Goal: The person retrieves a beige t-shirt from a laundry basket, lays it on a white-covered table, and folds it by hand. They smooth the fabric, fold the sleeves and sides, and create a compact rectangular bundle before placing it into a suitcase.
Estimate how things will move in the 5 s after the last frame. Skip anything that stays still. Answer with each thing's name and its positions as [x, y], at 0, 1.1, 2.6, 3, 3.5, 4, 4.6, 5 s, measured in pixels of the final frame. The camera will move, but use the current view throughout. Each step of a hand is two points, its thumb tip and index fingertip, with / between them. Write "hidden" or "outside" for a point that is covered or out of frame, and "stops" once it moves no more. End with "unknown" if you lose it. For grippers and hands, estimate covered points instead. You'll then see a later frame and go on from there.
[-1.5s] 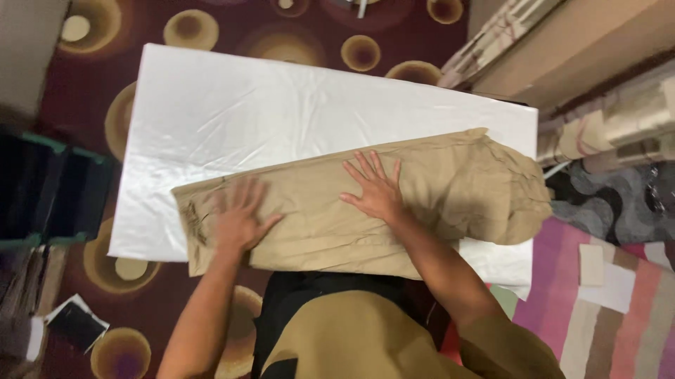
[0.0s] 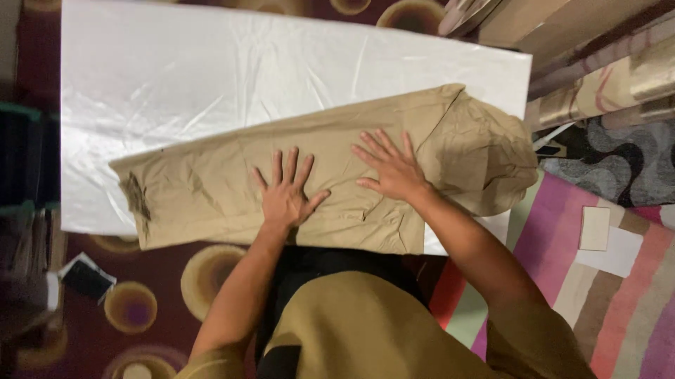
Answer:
beige hooded shirt: [332, 179] [332, 179] [329, 211] [331, 215] [325, 185] [315, 194] [309, 204] [321, 195]
left hand: [330, 195]/[310, 156] [272, 272]/[280, 266] [198, 295]/[192, 292] [166, 296]/[152, 287] [139, 200]/[133, 195] [302, 237]/[286, 219] [268, 197]/[271, 187] [223, 196]/[211, 172]
right hand: [358, 183]/[355, 145] [378, 244]/[378, 242] [433, 261]/[425, 253] [467, 251]/[451, 241] [435, 143]/[415, 134] [409, 168]/[403, 159] [415, 204]/[424, 196] [410, 222]/[419, 212]

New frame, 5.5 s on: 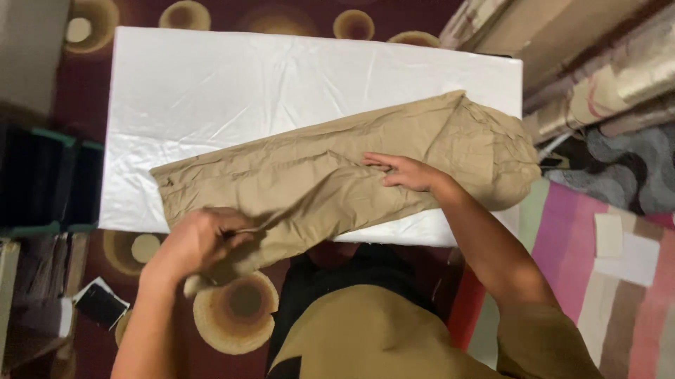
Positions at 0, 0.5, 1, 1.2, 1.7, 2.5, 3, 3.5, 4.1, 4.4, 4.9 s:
beige hooded shirt: [348, 179] [337, 172] [347, 169] [355, 169] [378, 171] [373, 162] [359, 160] [359, 163] [360, 163] [351, 170] [316, 172]
left hand: [247, 241]/[252, 233] [195, 219]/[192, 207] [176, 188]/[165, 176] [161, 181]/[154, 190] [177, 18]/[170, 19] [187, 130]/[171, 142] [216, 244]/[220, 237] [211, 231]/[187, 227] [215, 217]/[187, 227] [200, 215]/[175, 228] [151, 162]/[117, 162]
right hand: [384, 185]/[365, 157] [386, 163]/[392, 154] [430, 142]/[438, 135] [457, 144]/[463, 143] [496, 139]/[509, 148] [479, 169]/[491, 164] [487, 158]/[484, 154] [437, 156]/[449, 128] [394, 150]/[398, 121] [367, 164]/[365, 131] [370, 176]/[382, 149]

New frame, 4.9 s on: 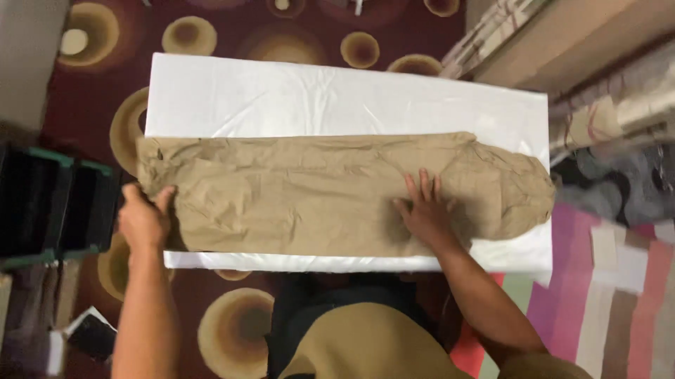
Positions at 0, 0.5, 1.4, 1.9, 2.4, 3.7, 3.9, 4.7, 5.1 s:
beige hooded shirt: [343, 195] [337, 191] [337, 206] [344, 204] [346, 199] [375, 200] [381, 200] [387, 202] [380, 200]
left hand: [172, 188]/[137, 189] [188, 202]/[152, 194] [233, 228]/[203, 206] [251, 223]/[218, 198] [443, 212]/[450, 199] [447, 235]/[444, 202] [435, 218]/[443, 193] [425, 194]/[426, 186] [421, 190]/[425, 179]
right hand: [395, 198]/[407, 171] [394, 157]/[403, 160] [429, 212]/[445, 222] [488, 204]/[485, 210] [517, 235]/[541, 238] [553, 185]/[562, 180] [569, 199]/[609, 202] [479, 236]/[482, 218] [470, 233]/[482, 220]

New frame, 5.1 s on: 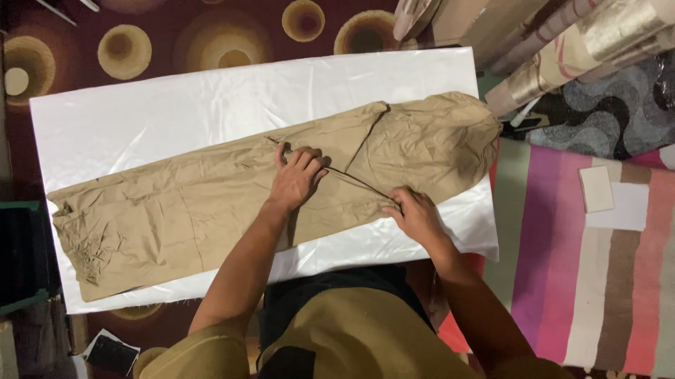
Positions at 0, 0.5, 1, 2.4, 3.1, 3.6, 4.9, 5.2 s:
beige hooded shirt: [280, 192] [277, 188] [285, 177] [253, 186] [263, 194] [262, 197] [259, 200] [270, 194]
left hand: [325, 173]/[326, 161] [309, 199]/[293, 165] [214, 209]/[192, 185] [98, 232]/[71, 225] [147, 241]/[127, 214] [198, 234]/[180, 206] [208, 230]/[183, 202] [298, 216]/[285, 184]
right hand: [383, 209]/[393, 194] [383, 211]/[383, 198] [324, 211]/[319, 179] [175, 225]/[178, 189] [289, 185]/[298, 152] [247, 221]/[249, 187] [353, 197]/[375, 164] [377, 188]/[384, 157]

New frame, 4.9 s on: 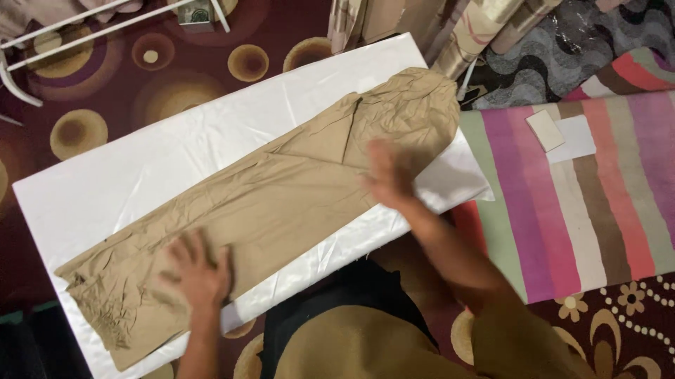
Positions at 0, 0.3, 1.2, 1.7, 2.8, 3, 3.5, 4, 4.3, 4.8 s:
beige hooded shirt: [269, 211] [278, 202] [296, 180] [296, 180] [301, 192] [294, 193] [317, 172] [326, 173] stops
left hand: [231, 246]/[200, 227] [313, 209]/[293, 184] [279, 220]/[255, 202] [145, 291]/[99, 298] [127, 294]/[102, 291] [112, 300]/[92, 290] [180, 286]/[157, 253] [204, 283]/[165, 244] [218, 291]/[178, 240] [221, 287]/[182, 228]
right hand: [357, 178]/[367, 143] [374, 167]/[372, 139] [388, 128]/[388, 125] [184, 358]/[152, 363] [165, 276]/[171, 236] [168, 258]/[173, 226] [200, 232]/[197, 220] [225, 237]/[221, 217] [216, 239]/[220, 208] [194, 261]/[184, 228]

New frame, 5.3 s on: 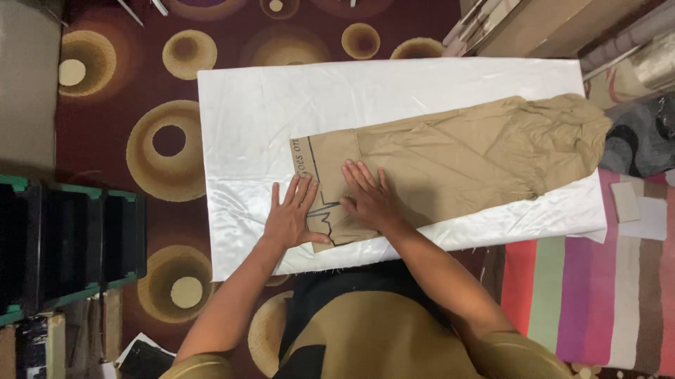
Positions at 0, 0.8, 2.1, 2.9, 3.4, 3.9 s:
beige hooded shirt: [443, 166] [456, 171] [433, 168] [443, 179] [420, 171] [425, 168]
left hand: [330, 246]/[313, 182] [348, 188]/[353, 154] [351, 205]/[360, 174] [343, 213]/[344, 180] [310, 213]/[292, 181] [303, 216]/[280, 196]
right hand: [343, 201]/[346, 168] [336, 226]/[358, 182] [343, 228]/[363, 197] [350, 233]/[365, 200] [340, 230]/[356, 196] [327, 240]/[340, 198]

